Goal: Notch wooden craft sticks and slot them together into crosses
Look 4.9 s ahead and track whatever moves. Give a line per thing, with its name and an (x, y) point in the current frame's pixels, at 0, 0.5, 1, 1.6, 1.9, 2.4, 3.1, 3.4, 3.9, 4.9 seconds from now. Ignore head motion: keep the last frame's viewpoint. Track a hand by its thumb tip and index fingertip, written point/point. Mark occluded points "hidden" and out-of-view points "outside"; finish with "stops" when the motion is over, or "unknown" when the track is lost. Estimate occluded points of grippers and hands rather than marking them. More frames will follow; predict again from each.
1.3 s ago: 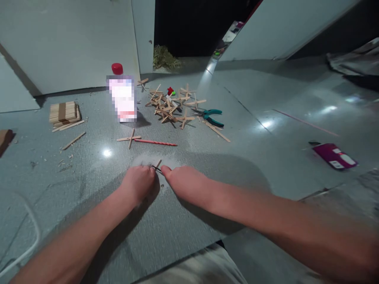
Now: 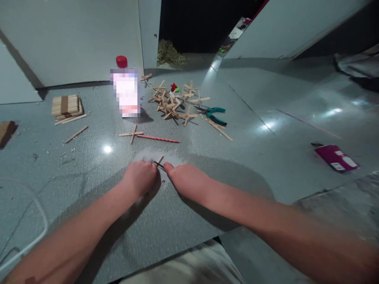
wooden craft stick: (158, 163) (157, 162) (157, 149) (164, 157) (166, 159) (164, 161) (162, 161) (162, 162) (168, 165) (175, 179)
black and yellow utility knife: (163, 168) (163, 167) (170, 157) (179, 169) (177, 169) (176, 170) (173, 171) (174, 171) (179, 175) (184, 186)
left hand: (149, 171)/(149, 174) (150, 170)/(149, 174) (150, 152)/(153, 163) (167, 158)/(162, 172) (169, 164)/(164, 178) (165, 164)/(163, 178) (164, 169)/(162, 182) (167, 167)/(162, 182) (174, 171)/(167, 188) (175, 187)/(170, 208)
right hand: (176, 174)/(165, 171) (174, 173)/(166, 170) (170, 162)/(169, 161) (175, 171)/(169, 170) (174, 172)/(172, 175) (173, 174)/(173, 179) (172, 174)/(171, 180) (172, 174)/(171, 180) (172, 177)/(171, 182) (175, 184)/(173, 192)

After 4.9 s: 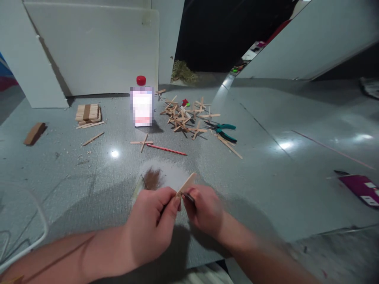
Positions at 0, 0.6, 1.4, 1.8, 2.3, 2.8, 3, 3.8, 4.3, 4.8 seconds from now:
wooden craft stick: (182, 189) (188, 191) (179, 177) (179, 181) (184, 191) (172, 170) (176, 175) (175, 175) (161, 172) (169, 173)
black and yellow utility knife: (190, 198) (194, 199) (186, 187) (186, 189) (189, 197) (208, 184) (209, 180) (200, 186) stops
left hand: (182, 197)/(176, 217) (192, 195)/(182, 218) (171, 181)/(174, 196) (171, 183)/(175, 198) (177, 194)/(178, 206) (172, 172)/(167, 185) (176, 179)/(174, 192) (178, 182)/(162, 197) (166, 181)/(148, 195) (174, 180)/(157, 195)
right hand: (181, 195)/(179, 203) (185, 195)/(180, 202) (182, 187)/(176, 189) (182, 189)/(177, 190) (188, 191)/(181, 188) (200, 183)/(195, 179) (198, 180)/(195, 177) (190, 185)/(185, 186) stops

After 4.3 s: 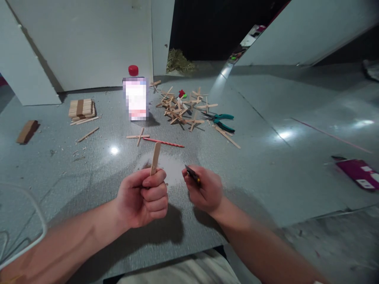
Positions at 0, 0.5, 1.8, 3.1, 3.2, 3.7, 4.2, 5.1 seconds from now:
wooden craft stick: (155, 164) (162, 164) (174, 166) (169, 173) (170, 176) (174, 175) (171, 172) (171, 172)
black and yellow utility knife: (194, 177) (194, 177) (184, 178) (190, 171) (188, 174) (185, 172) (187, 172) (181, 184)
left hand: (159, 172)/(143, 188) (167, 171)/(151, 187) (169, 175)/(173, 185) (165, 178)/(159, 183) (167, 180)/(161, 184) (167, 179)/(171, 172) (166, 177)/(167, 176) (166, 177)/(166, 180)
right hand: (185, 175)/(180, 177) (185, 177)/(180, 179) (180, 178)/(174, 180) (183, 173)/(179, 163) (181, 174)/(179, 173) (181, 172)/(183, 178) (186, 176)/(183, 171) (183, 191)/(182, 191)

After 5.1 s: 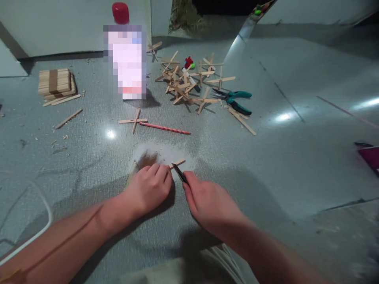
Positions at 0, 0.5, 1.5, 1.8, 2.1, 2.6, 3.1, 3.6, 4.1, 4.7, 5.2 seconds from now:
wooden craft stick: (173, 166) (174, 165) (174, 161) (173, 160) (173, 160) (174, 160) (172, 160) (175, 161) (173, 160) (172, 157) (173, 156)
black and yellow utility knife: (183, 177) (180, 176) (178, 170) (177, 168) (176, 166) (176, 166) (174, 165) (176, 166) (173, 163) (171, 162) (170, 160)
left hand: (167, 172)/(167, 175) (165, 170)/(165, 173) (164, 166)/(165, 176) stops
right hand: (186, 186)/(184, 183) (188, 187)/(184, 184) (193, 179)/(183, 179) (192, 176)/(182, 175) (192, 177)/(181, 174) (188, 175)/(180, 174) (188, 177)/(179, 172) (189, 176)/(181, 172) (187, 173)/(179, 170) (183, 171)/(175, 166) (182, 171)/(174, 166)

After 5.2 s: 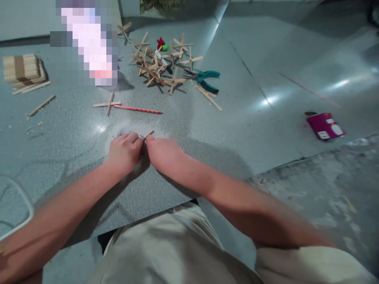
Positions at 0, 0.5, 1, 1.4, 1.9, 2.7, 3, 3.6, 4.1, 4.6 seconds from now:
wooden craft stick: (146, 136) (147, 137) (134, 135) (135, 139) (138, 137) (142, 140) (142, 140) (147, 140) (147, 139) (167, 126)
black and yellow utility knife: (144, 140) (146, 140) (151, 142) (162, 153) (152, 144) (145, 144) (160, 134) (163, 138) (165, 138) (192, 119)
left hand: (137, 145)/(137, 152) (138, 145)/(137, 149) (136, 143)/(132, 138) (131, 159)/(133, 161) (133, 148)/(134, 150) (135, 145)/(135, 153) (137, 143)/(139, 148) (142, 145)/(145, 146) (137, 138)/(141, 142) (115, 119)/(119, 121)
right hand: (154, 148)/(149, 145) (155, 146)/(152, 144) (146, 144)/(149, 149) (150, 157)/(148, 158) (151, 148)/(152, 153) (149, 147)/(150, 150) (152, 133)/(157, 136) (148, 136)/(156, 140) (150, 140)/(157, 143) (173, 119)/(179, 123)

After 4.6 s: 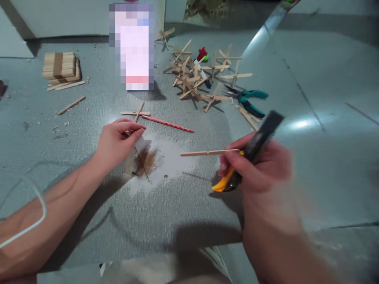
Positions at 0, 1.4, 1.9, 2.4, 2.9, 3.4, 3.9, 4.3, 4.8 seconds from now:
wooden craft stick: (207, 153) (185, 163) (178, 157) (175, 167) (165, 171) (161, 172) (161, 170) (166, 173) (168, 171)
black and yellow utility knife: (248, 154) (214, 161) (203, 189) (211, 199) (201, 201) (192, 204) (191, 200) (199, 178) (188, 173)
left hand: (143, 131)/(146, 132) (132, 137)/(134, 142) (69, 106)/(72, 107) (143, 142)/(144, 139) (171, 177)/(166, 159) (165, 177)/(160, 169) (164, 174)/(163, 161) (159, 168)/(161, 171) (159, 167)/(161, 168)
right hand: (220, 148)/(224, 152) (196, 163)/(198, 169) (192, 173)/(190, 181) (196, 182)/(194, 192) (187, 183)/(186, 190) (178, 185)/(182, 196) (180, 184)/(180, 191) (189, 177)/(186, 173) (181, 174)/(182, 173)

